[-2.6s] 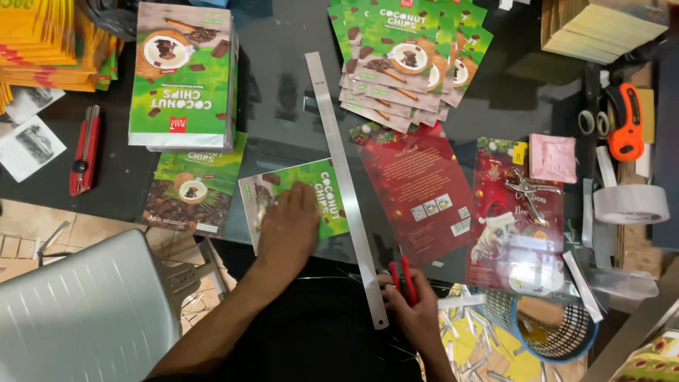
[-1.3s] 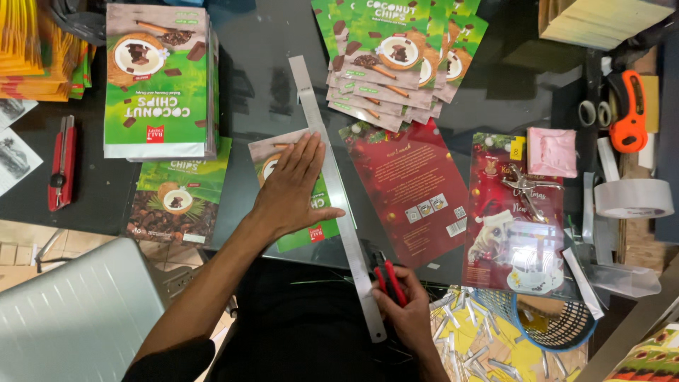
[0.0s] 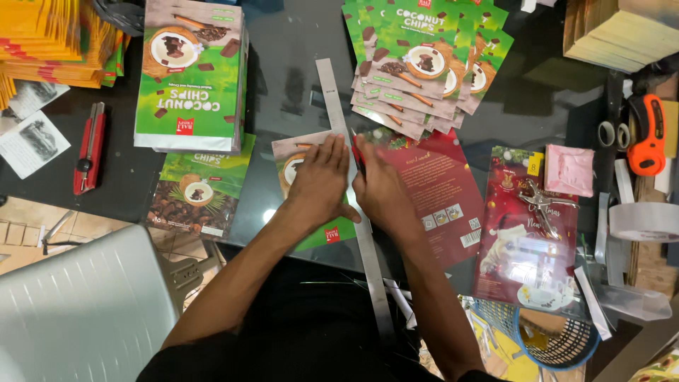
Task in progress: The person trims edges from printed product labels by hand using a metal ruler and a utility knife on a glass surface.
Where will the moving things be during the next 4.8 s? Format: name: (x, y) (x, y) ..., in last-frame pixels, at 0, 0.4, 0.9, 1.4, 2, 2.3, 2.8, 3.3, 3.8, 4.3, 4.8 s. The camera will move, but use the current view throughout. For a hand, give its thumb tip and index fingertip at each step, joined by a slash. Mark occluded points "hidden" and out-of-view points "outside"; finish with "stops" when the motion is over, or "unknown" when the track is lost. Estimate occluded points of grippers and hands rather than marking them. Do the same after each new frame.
long metal ruler: (356, 202) (354, 200) (362, 205) (359, 208) (362, 202) (362, 199) (363, 198) (361, 197) (362, 197) (365, 207) (376, 200)
red utility knife: (359, 159) (379, 251) (443, 313) (406, 281) (406, 281) (403, 279) (411, 277) (370, 176) (415, 318) (409, 293) (437, 269)
green coconut chips label: (316, 191) (316, 191) (320, 196) (302, 215) (306, 204) (306, 199) (305, 200) (305, 197) (304, 199) (307, 207) (312, 207)
left hand: (358, 222)/(346, 148) (355, 222)/(345, 158) (393, 359)/(412, 354) (348, 222)/(329, 222) (367, 221)/(357, 161) (365, 223)/(357, 161) (367, 222)/(357, 160) (360, 219)/(356, 163) (365, 219)/(356, 158) (343, 269)/(338, 193) (284, 204)/(260, 161)
right hand: (360, 175)/(357, 139) (380, 279)/(380, 238) (424, 321)/(432, 314) (387, 289)/(397, 275) (392, 285)/(399, 279) (390, 286)/(397, 277) (400, 286)/(405, 268) (368, 198)/(365, 158) (412, 337)/(412, 299) (394, 304)/(398, 288) (419, 280)/(426, 263)

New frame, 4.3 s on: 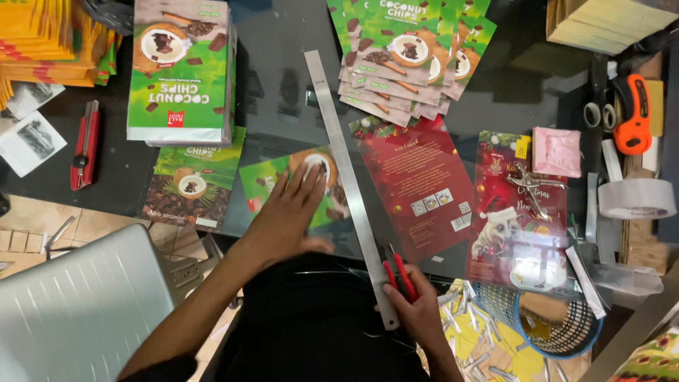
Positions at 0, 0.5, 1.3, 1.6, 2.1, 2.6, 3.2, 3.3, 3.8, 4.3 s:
long metal ruler: (351, 191) (361, 182) (339, 187) (339, 184) (338, 182) (340, 185) (340, 183) (341, 185) (334, 188) (334, 193)
red utility knife: (400, 276) (425, 250) (386, 267) (387, 267) (392, 261) (342, 149) (404, 301) (414, 281) (367, 157) (512, 287)
left hand: (333, 253)/(324, 178) (270, 188)/(245, 146) (342, 191)/(331, 140) (345, 200)/(332, 138) (346, 208)/(331, 138) (348, 210)/(332, 142) (348, 208)/(333, 144) (350, 207)/(335, 140) (332, 201)/(332, 154) (283, 208)/(290, 173)
right hand: (385, 286)/(389, 272) (408, 262)/(415, 244) (370, 276)/(378, 260) (372, 276)/(379, 261) (384, 272)/(390, 252) (342, 164)/(335, 126) (397, 322)/(394, 283) (408, 295)/(410, 257) (350, 189)/(366, 140) (494, 297)/(516, 283)

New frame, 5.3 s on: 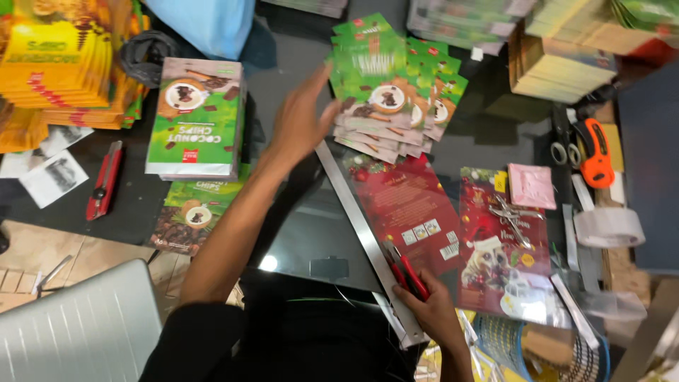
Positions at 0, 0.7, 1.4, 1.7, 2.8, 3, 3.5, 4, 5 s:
long metal ruler: (361, 228) (354, 221) (341, 229) (336, 224) (331, 219) (334, 220) (336, 223) stops
red utility knife: (407, 274) (408, 274) (376, 291) (374, 291) (387, 281) (364, 224) (345, 216) (417, 322) (384, 295)
green coconut chips label: (195, 119) (287, 214) (290, 216) (291, 214) (288, 215) (291, 215) (289, 219) (287, 218) (303, 222)
white trimmed edge strip: hidden hidden hidden hidden hidden hidden hidden (382, 226) (423, 282)
left hand: (339, 103)/(332, 61) (329, 253)/(328, 235) (324, 216)/(326, 179) (339, 230)/(327, 186) (343, 248)/(326, 182) (346, 250)/(328, 185) (335, 206)/(333, 184) (368, 252)/(380, 254) (330, 216)/(329, 180)
right hand: (396, 289)/(410, 293) (396, 289)/(399, 274) (362, 303)/(369, 288) (359, 301)/(367, 287) (374, 287)/(380, 272) (355, 239)/(366, 203) (336, 234)/(340, 197) (405, 333)/(416, 316) (372, 305)/(380, 283)

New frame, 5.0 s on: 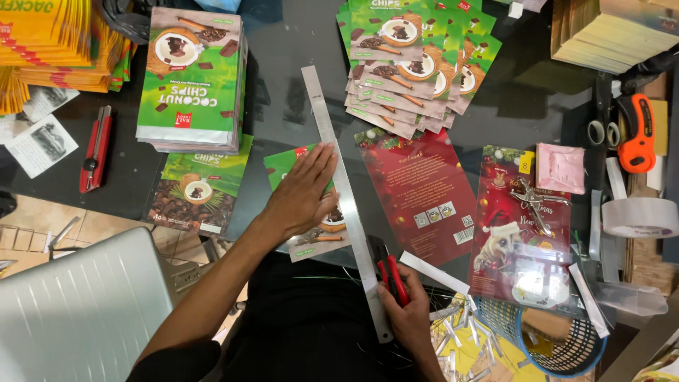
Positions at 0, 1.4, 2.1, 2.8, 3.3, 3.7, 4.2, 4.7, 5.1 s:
long metal ruler: (346, 205) (347, 201) (346, 205) (346, 201) (344, 196) (344, 197) (344, 198) (350, 201) (360, 192)
red utility knife: (392, 277) (374, 248) (413, 273) (395, 259) (471, 238) (387, 264) (388, 290) (400, 275) (425, 261)
green coconut chips label: (309, 202) (309, 201) (307, 201) (310, 197) (307, 193) (308, 193) (309, 196) (295, 220) (292, 233)
left hand: (338, 195)/(338, 154) (347, 204)/(336, 156) (360, 220)/(348, 169) (355, 238)/(348, 174) (348, 234)/(346, 176) (361, 234)/(349, 179) (362, 236)/(351, 184) (328, 242)/(330, 207) (301, 280)/(334, 262)
right hand: (379, 286)/(388, 264) (378, 275)/(371, 232) (402, 284)/(414, 261) (385, 265)/(404, 243) (441, 255)/(474, 249) (387, 285)/(390, 251) (386, 313)/(381, 278) (388, 286)/(394, 268) (410, 272)/(416, 253)

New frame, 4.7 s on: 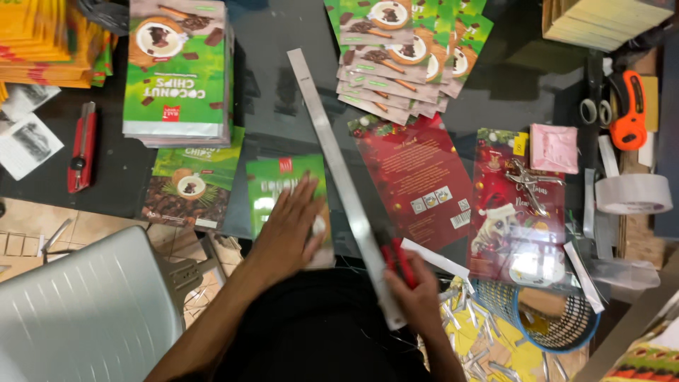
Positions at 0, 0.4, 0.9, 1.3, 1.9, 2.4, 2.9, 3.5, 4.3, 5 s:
long metal ruler: (345, 190) (355, 180) (352, 184) (340, 191) (338, 185) (338, 184) (338, 187) (339, 183) (341, 196) (352, 186)
red utility knife: (398, 261) (421, 246) (411, 251) (387, 269) (386, 263) (385, 262) (346, 147) (374, 248) (389, 269) (398, 244)
green coconut chips label: (290, 211) (289, 223) (294, 181) (301, 189) (299, 187) (299, 187) (301, 188) (302, 190) (305, 198) (398, 18)
left hand: (324, 232)/(325, 196) (298, 270)/(331, 250) (285, 192)/(291, 179) (325, 188)/(332, 149) (345, 200)/(331, 142) (347, 209)/(328, 140) (348, 210)/(329, 143) (347, 199)/(329, 142) (336, 230)/(323, 195) (351, 55)/(351, 4)
right hand: (386, 273)/(391, 255) (407, 258)/(412, 239) (396, 262)/(404, 244) (374, 278)/(382, 259) (373, 271)/(381, 251) (374, 272)/(380, 251) (347, 166)/(343, 126) (373, 273)/(373, 238) (377, 278)/(379, 261) (387, 255)/(391, 245)

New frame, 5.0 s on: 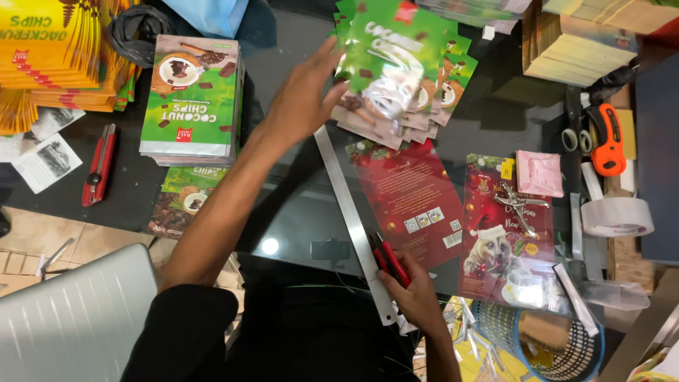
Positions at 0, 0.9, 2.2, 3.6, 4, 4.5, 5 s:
long metal ruler: (347, 206) (349, 206) (334, 195) (338, 200) stops
red utility knife: (390, 261) (406, 272) (384, 269) (388, 290) (388, 279) stops
green coconut chips label: (387, 58) (356, 66) stops
green coconut chips label: (191, 95) (293, 218) (296, 211) (288, 213) (302, 217) (307, 210) (307, 209)
left hand: (346, 88)/(346, 47) (330, 234)/(335, 211) (348, 243)/(335, 177) (311, 273)/(350, 257) (327, 210)/(318, 185) (347, 218)/(336, 170) (349, 225)/(336, 165)
right hand: (379, 272)/(384, 262) (388, 285)/(397, 273) (372, 283)/(378, 265) (375, 300)/(376, 286) (372, 291)/(381, 275) stops

